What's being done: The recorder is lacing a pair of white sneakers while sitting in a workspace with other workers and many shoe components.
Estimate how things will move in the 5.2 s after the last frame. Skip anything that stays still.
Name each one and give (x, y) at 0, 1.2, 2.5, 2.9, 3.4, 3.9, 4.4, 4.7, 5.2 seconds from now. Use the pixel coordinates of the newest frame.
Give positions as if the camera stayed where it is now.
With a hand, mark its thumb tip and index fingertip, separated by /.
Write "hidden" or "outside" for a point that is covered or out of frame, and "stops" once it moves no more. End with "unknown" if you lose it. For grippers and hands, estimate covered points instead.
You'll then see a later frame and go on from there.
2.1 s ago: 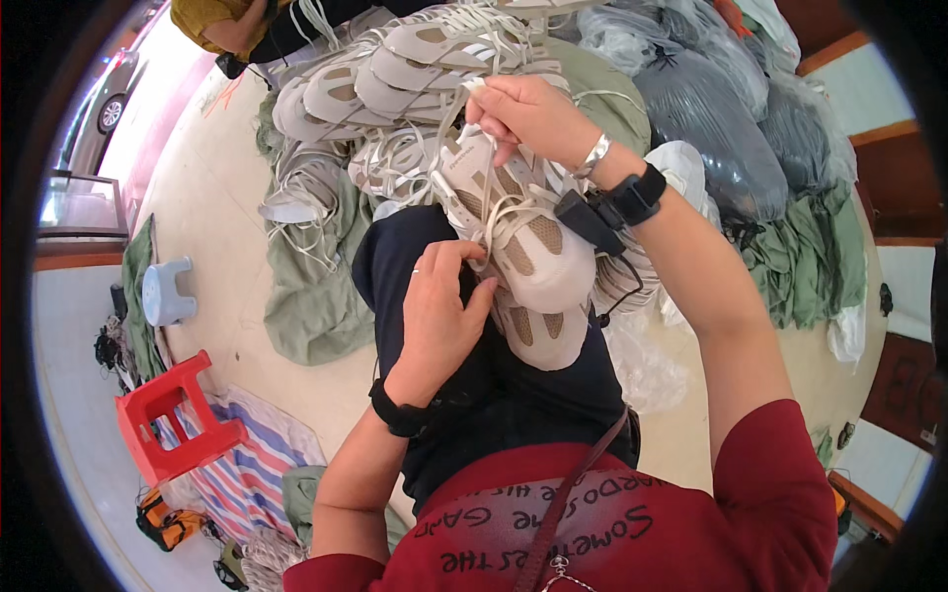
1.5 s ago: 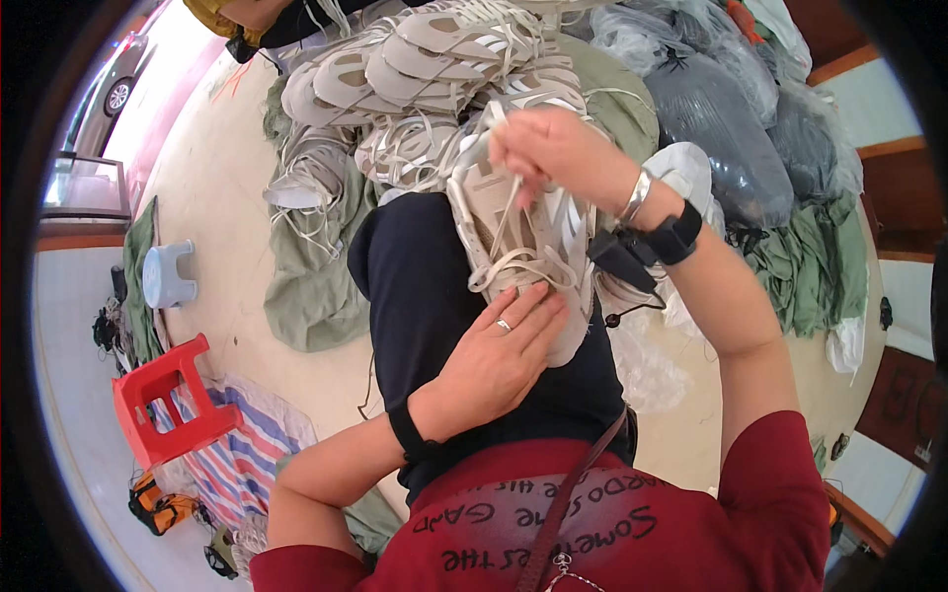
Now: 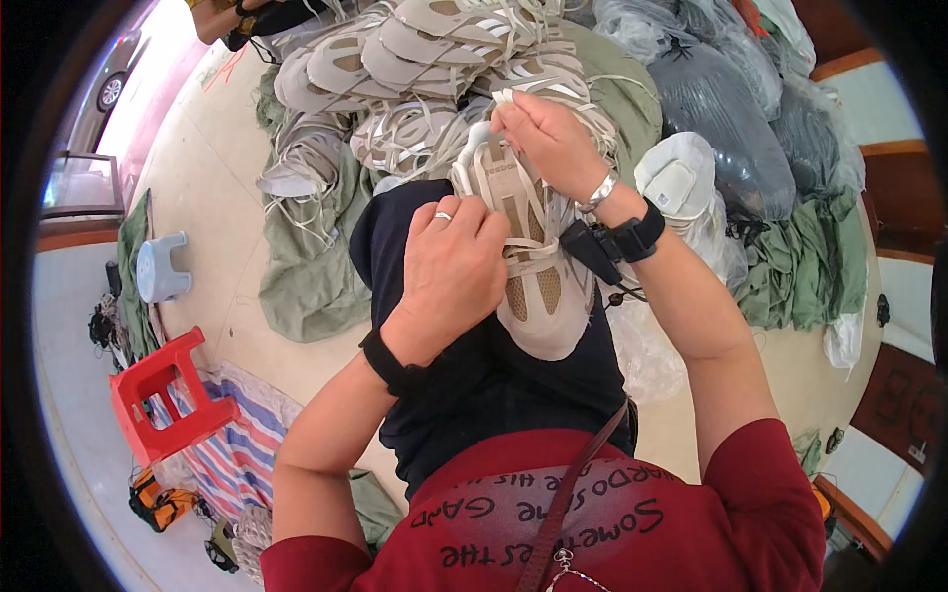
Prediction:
cream flat shoelace: (530, 237) (524, 239) (557, 121) (557, 115) (531, 158) (527, 150) (475, 166) (495, 164) (504, 175)
left hand: (489, 246)/(496, 234) (463, 262)/(461, 251) (548, 245)/(541, 225) (537, 218)/(534, 210) (562, 312)/(574, 286) (569, 336)/(579, 307) (568, 330)/(579, 306) (484, 239)/(472, 207) (518, 241)/(506, 230)
right hand: (504, 108)/(501, 130) (523, 89)/(510, 116) (630, 20)/(600, 26) (624, 24)/(596, 36) (594, 20)/(570, 49) outside/(536, 26) (377, 43)/(395, 92) outside/(476, 39) outside/(457, 50)

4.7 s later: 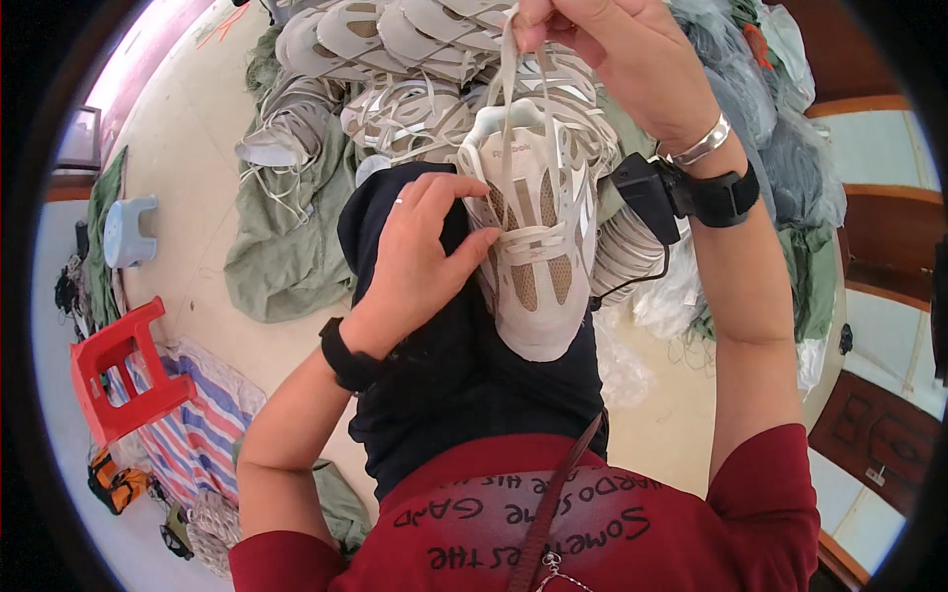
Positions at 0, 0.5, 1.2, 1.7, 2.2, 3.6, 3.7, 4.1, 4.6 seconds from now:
cream flat shoelace: (527, 155) (528, 169) (506, 191) (510, 201) (497, 193) (499, 186) stops
left hand: (485, 231)/(478, 197) (520, 238)/(509, 225) (499, 176)/(492, 167) (502, 168)/(476, 164) (504, 156)/(481, 154) (483, 134)/(444, 149) (482, 134)/(443, 146) (486, 131)/(449, 142) (495, 134)/(456, 141)
right hand: outside/(535, 25) outside/(513, 31) (561, 185)/(561, 168) (547, 235)/(543, 218) (524, 227)/(497, 204) (545, 253)/(556, 233) (541, 252)/(553, 237) (538, 258)/(526, 233) (565, 219)/(549, 201)

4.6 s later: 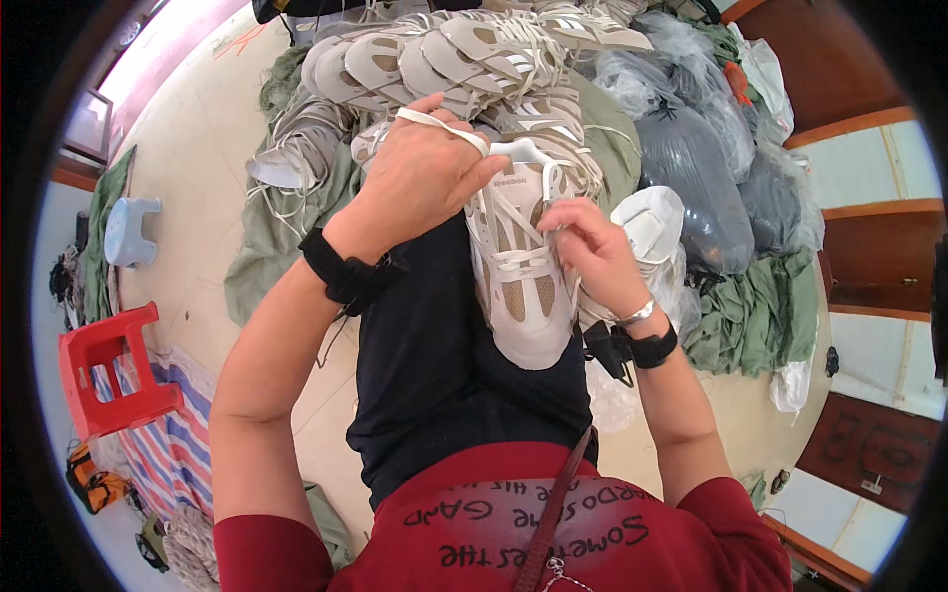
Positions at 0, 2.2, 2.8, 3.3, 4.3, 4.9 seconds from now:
cream flat shoelace: (504, 207) (516, 253) (512, 242) (510, 261) (508, 245) (510, 253)
left hand: (499, 161)/(465, 166) (406, 241)/(420, 218) (415, 239)/(432, 202) (430, 266)/(434, 212) (452, 253)/(453, 243) (473, 245)/(467, 248)
right hand: (556, 239)/(542, 223) (589, 249)/(584, 268) (568, 233)/(576, 247) (557, 244)/(568, 253) (548, 230)/(559, 244) (550, 234)/(563, 250)

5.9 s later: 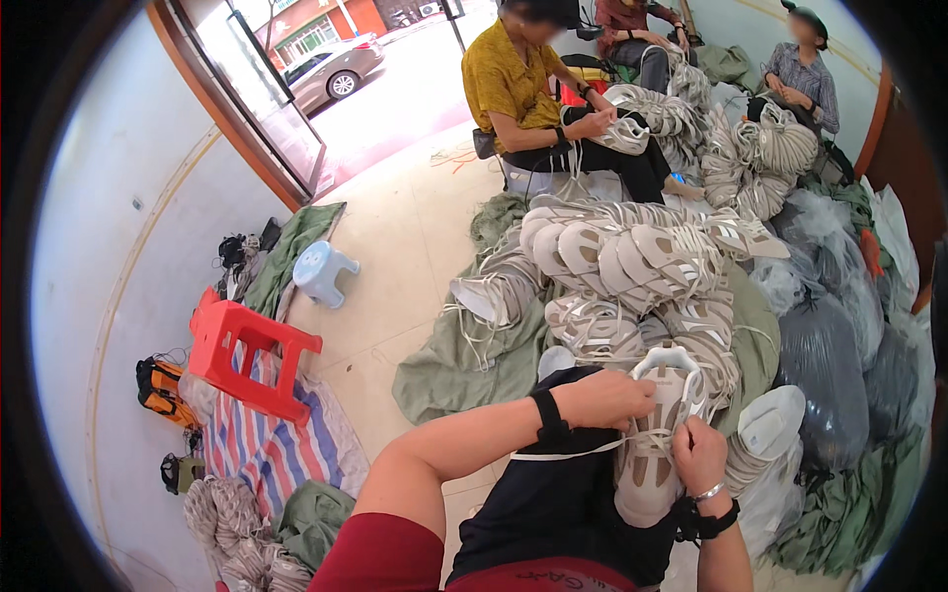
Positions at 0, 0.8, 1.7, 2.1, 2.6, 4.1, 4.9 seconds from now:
cream flat shoelace: (644, 438) (651, 435) (657, 431) (638, 422) (645, 409) (663, 378) (657, 417)
left hand: (624, 428)/(635, 409) (624, 429)/(618, 419) (648, 417)/(645, 414) (642, 312)/(646, 321) (659, 323)/(672, 314) (670, 287)/(687, 303) (632, 424)/(636, 408)
right hand: (683, 427)/(688, 438) (687, 425)/(680, 407) (673, 355)/(675, 357) (664, 322)/(658, 330) (680, 248)/(671, 258) (682, 202)/(672, 222) (669, 345)/(655, 364)

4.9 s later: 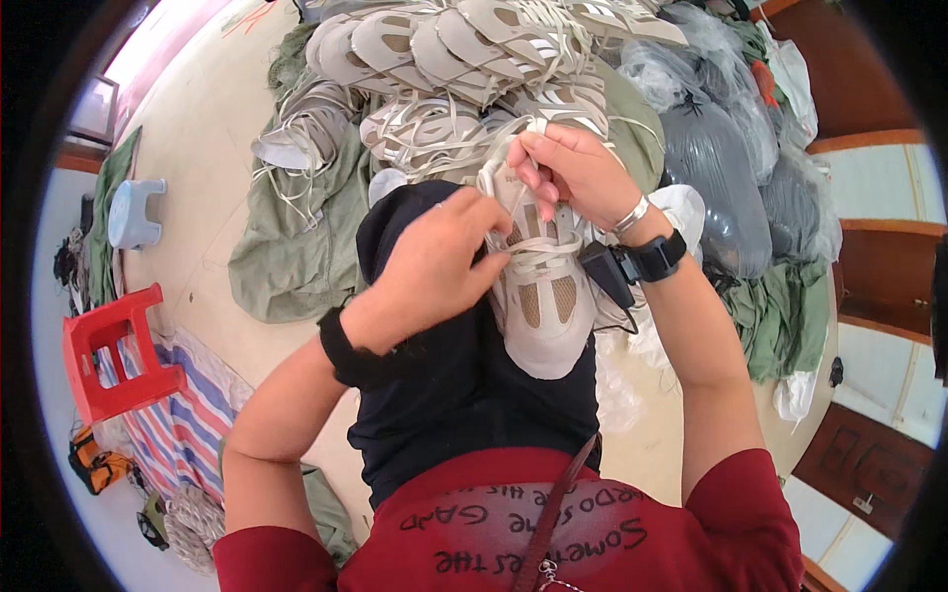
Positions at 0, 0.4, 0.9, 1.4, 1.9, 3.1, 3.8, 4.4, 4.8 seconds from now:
left hand: (500, 253)/(500, 230) (498, 261)/(494, 248) (494, 260)/(492, 256) (498, 234)/(503, 224) (520, 268)/(515, 253) (467, 257)/(470, 243) (512, 250)/(525, 241) (527, 239)/(526, 230) (546, 269)/(554, 255)
right hand: (530, 136)/(513, 165) (534, 142)/(514, 168) (527, 151)/(509, 180) (529, 148)/(506, 176) (526, 144)/(503, 169) (527, 145)/(506, 171) (573, 131)/(543, 141) stops

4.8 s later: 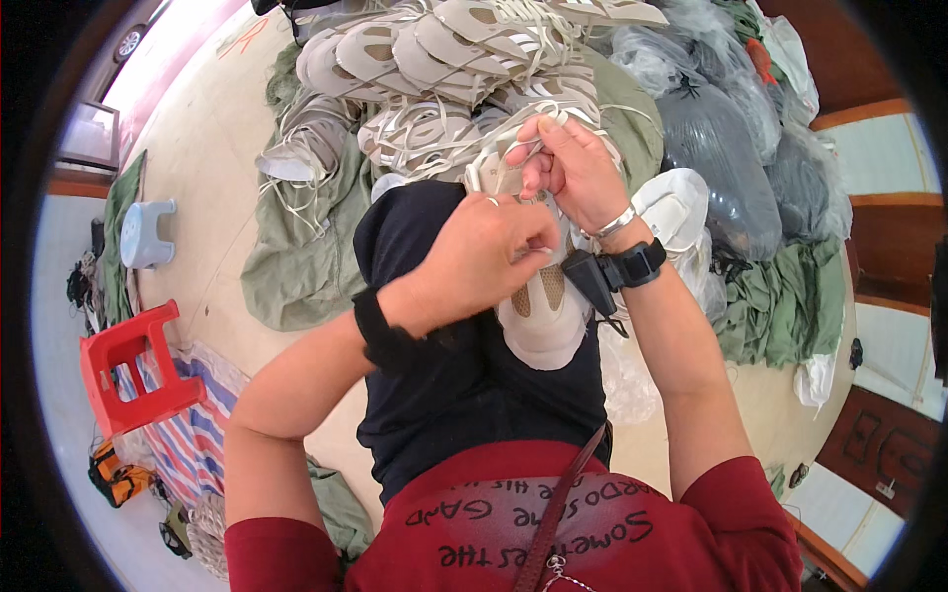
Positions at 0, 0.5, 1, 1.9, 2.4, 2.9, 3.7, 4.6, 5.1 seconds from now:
cream flat shoelace: (533, 229) (518, 216) (523, 201) (499, 209) (513, 213) (508, 202) (529, 222) stops
left hand: (538, 259)/(545, 244) (555, 326)/(578, 300) (551, 290)/(563, 275) (461, 171)/(454, 164) (455, 179)/(444, 179) (451, 189)/(427, 193) (250, 395)/(258, 395) (336, 226)/(348, 204) (453, 234)/(458, 223)
right hand: (553, 118)/(525, 133) (489, 99)/(487, 117) (514, 99)/(506, 113) (544, 186)/(537, 168) (579, 205)/(561, 192) (527, 187)/(507, 201) (761, 366)/(757, 370) (644, 205)/(624, 191) (580, 206)/(590, 235)

